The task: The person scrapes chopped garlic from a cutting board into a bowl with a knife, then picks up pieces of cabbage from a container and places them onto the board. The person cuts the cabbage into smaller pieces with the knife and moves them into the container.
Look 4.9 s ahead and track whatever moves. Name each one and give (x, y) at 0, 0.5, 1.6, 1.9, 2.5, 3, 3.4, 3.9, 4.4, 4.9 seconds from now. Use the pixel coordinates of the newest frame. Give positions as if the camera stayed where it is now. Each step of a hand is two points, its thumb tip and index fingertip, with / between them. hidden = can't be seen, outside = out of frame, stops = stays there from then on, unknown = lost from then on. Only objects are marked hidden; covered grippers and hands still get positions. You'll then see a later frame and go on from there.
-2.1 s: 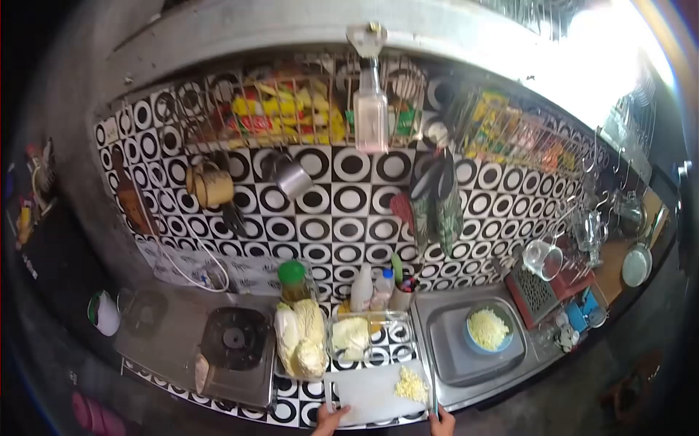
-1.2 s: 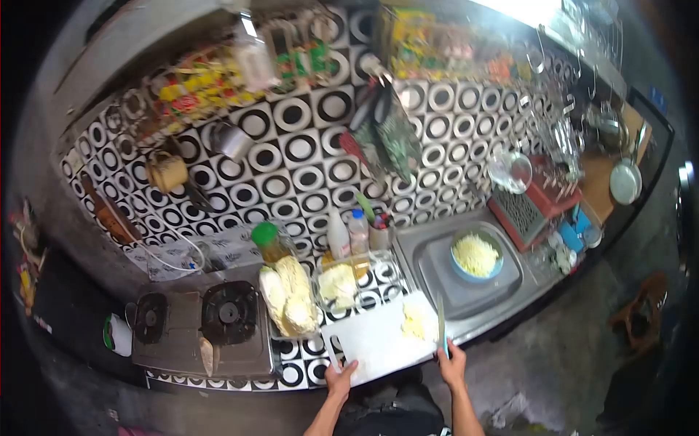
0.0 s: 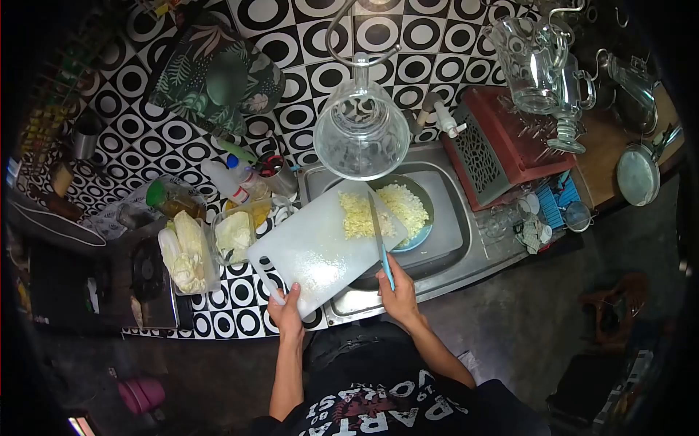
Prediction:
white plastic cutting board: (325, 249) (330, 249) (331, 248) (333, 248) (320, 248) (325, 253) (319, 262) (280, 296) (286, 311) (276, 295)
knife with blue handle: (381, 244) (405, 225) (396, 226) (410, 214) (404, 219) (349, 245) (401, 220) (392, 230) (401, 230) (414, 261)
pile of chopped pale yellow vegetable: (362, 216) (370, 218) (403, 205) hidden hidden hidden hidden hidden hidden hidden
left hand: (297, 286)/(288, 294) (303, 286)/(293, 297) (306, 282)/(296, 292) (301, 285)/(290, 297) (289, 286)/(280, 297) (292, 290)/(282, 300) (283, 303)/(274, 314) (247, 334)/(241, 339) (253, 325)/(245, 328) (240, 311)/(240, 316)
right hand: (383, 275)/(386, 255) (408, 250)/(411, 234) (398, 242)/(398, 225) (411, 236)/(411, 221) (411, 244)/(411, 225) (373, 268)/(369, 248) (409, 246)/(410, 229) (399, 252)/(400, 235) (402, 252)/(409, 237) (408, 285)/(417, 273)

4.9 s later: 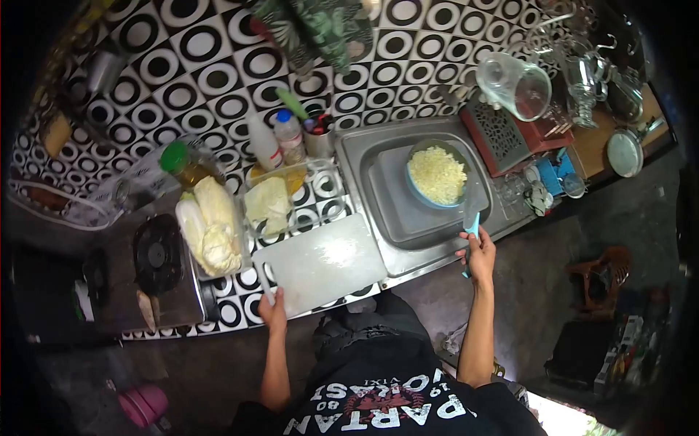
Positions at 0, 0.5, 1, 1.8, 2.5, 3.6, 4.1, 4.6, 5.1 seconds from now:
knife with blue handle: (472, 213) (470, 184) (479, 171) (466, 164) (467, 180) (467, 179) (458, 189) (455, 253) (404, 246)
left hand: (280, 289)/(278, 295) (289, 282)/(270, 283) (395, 251)/(371, 244) (477, 197)/(459, 183) (467, 210)/(458, 200) (455, 244)/(439, 231) (429, 274)/(416, 265) (356, 343)/(347, 334) (313, 323)/(305, 315)
right hand: (471, 234)/(473, 224) (476, 206)/(475, 196) (493, 191)/(488, 180) (486, 189)/(477, 175) (486, 209)/(481, 196) (498, 191)/(489, 182) (476, 207)/(469, 213) (462, 272)/(455, 278) (418, 270)/(412, 277)

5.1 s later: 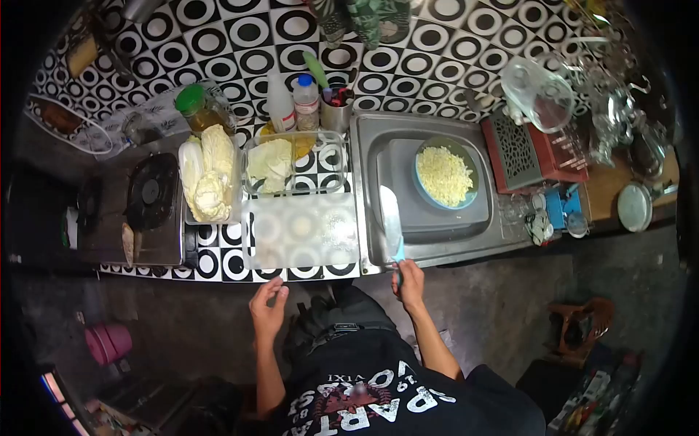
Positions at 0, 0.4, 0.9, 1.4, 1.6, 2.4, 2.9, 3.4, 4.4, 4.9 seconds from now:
knife with blue handle: (394, 234) (375, 226) (335, 233) (345, 226) (351, 225) (366, 228) (367, 229) (362, 230) (364, 222) (375, 234)
left hand: (286, 289)/(280, 279) (293, 247)/(286, 237) (288, 177)/(277, 152) (289, 181)/(278, 152) (285, 180)/(277, 153) (254, 150)/(265, 143) (267, 164)/(257, 159) (284, 170)/(279, 149) unknown
right hand: (403, 262)/(395, 267) (377, 249)/(374, 251) (333, 262)/(334, 263) (345, 254)/(346, 257) (352, 251)/(351, 254) (363, 253)/(362, 255) (364, 255)/(364, 256) (360, 256)/(360, 259) (364, 246)/(363, 249) (372, 259)/(371, 262)

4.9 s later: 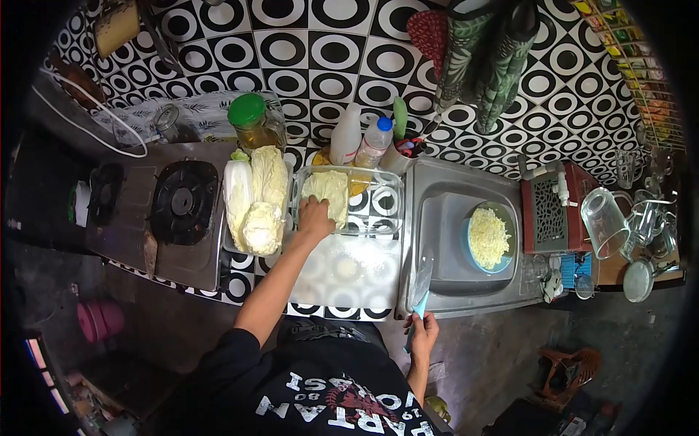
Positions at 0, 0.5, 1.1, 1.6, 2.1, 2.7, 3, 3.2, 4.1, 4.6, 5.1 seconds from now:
knife with blue handle: (422, 290) (422, 292) (426, 300) (436, 300) (442, 288) (440, 290) (443, 292) (437, 293) (404, 315) (385, 308) (355, 282)
bunch of cabbage leaves: (327, 196) (326, 196) (327, 197) (334, 192) (336, 187) (310, 185) (313, 181) (319, 180) (352, 258) (348, 277) (350, 275)
left hand: (330, 220)/(329, 204) (322, 219)/(325, 211) (318, 209)/(306, 202) (320, 188)/(314, 172) (322, 186)/(324, 169) (300, 188)/(293, 173) (304, 184)/(291, 173) (303, 184)/(295, 172) (337, 244)/(332, 240) (336, 265)/(335, 254) (338, 274)/(331, 259)
right hand: (416, 313)/(413, 315) (416, 318)/(414, 319) (419, 323)/(417, 322) (429, 321)/(427, 321) (440, 310)/(439, 310) (442, 311)/(440, 311) (442, 314)/(441, 314) (437, 315)/(436, 315) (398, 339)/(396, 339) (378, 335)/(380, 333) (369, 310)/(374, 306)

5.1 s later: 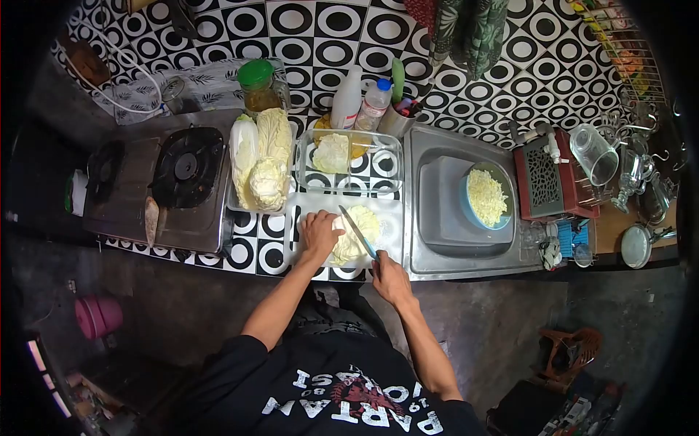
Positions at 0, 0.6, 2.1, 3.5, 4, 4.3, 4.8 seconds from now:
knife with blue handle: (360, 235) (356, 239) (354, 229) (338, 234) (329, 234) (332, 232) (333, 229)
bunch of cabbage leaves: (354, 233) (350, 233) (339, 233) (329, 220) stops
left hand: (342, 232)/(335, 218) (339, 230)/(334, 217) (330, 218)/(319, 216) (334, 249)/(324, 223) (330, 250)/(314, 219) (328, 245)/(312, 225) (327, 244)/(319, 228)
right hand: (376, 264)/(380, 260) (370, 274)/(375, 267) (376, 262)/(379, 252) (348, 266)/(354, 265) (346, 265)/(351, 262) (347, 262)/(353, 258) (348, 258)/(353, 258)

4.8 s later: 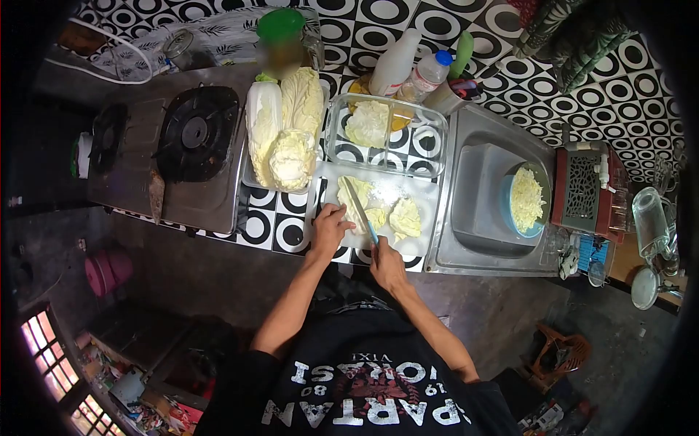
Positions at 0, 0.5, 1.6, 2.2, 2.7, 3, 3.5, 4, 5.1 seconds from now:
knife with blue handle: (362, 213) (360, 212) (356, 210) (357, 211) (360, 215) (362, 213) (385, 218) (436, 239) (437, 237)
white cabbage stem strip: hidden hidden hidden hidden hidden (348, 214) (330, 205) (358, 130) (351, 132)
left hand: (353, 226)/(346, 207) (349, 219)/(343, 210) (351, 220)/(342, 214) (353, 218)/(343, 214) (359, 225)/(346, 203) (349, 233)/(340, 210) (334, 231)/(326, 210) (363, 146)/(348, 136) (406, 230)/(403, 200)
right hand: (374, 247)/(380, 246) (369, 248)/(375, 247) (369, 253)/(373, 244) (371, 254)/(374, 245) (375, 257)/(381, 249) (373, 255)/(381, 246) (389, 253)/(394, 252) (429, 269)/(430, 270) (432, 264)/(433, 265)

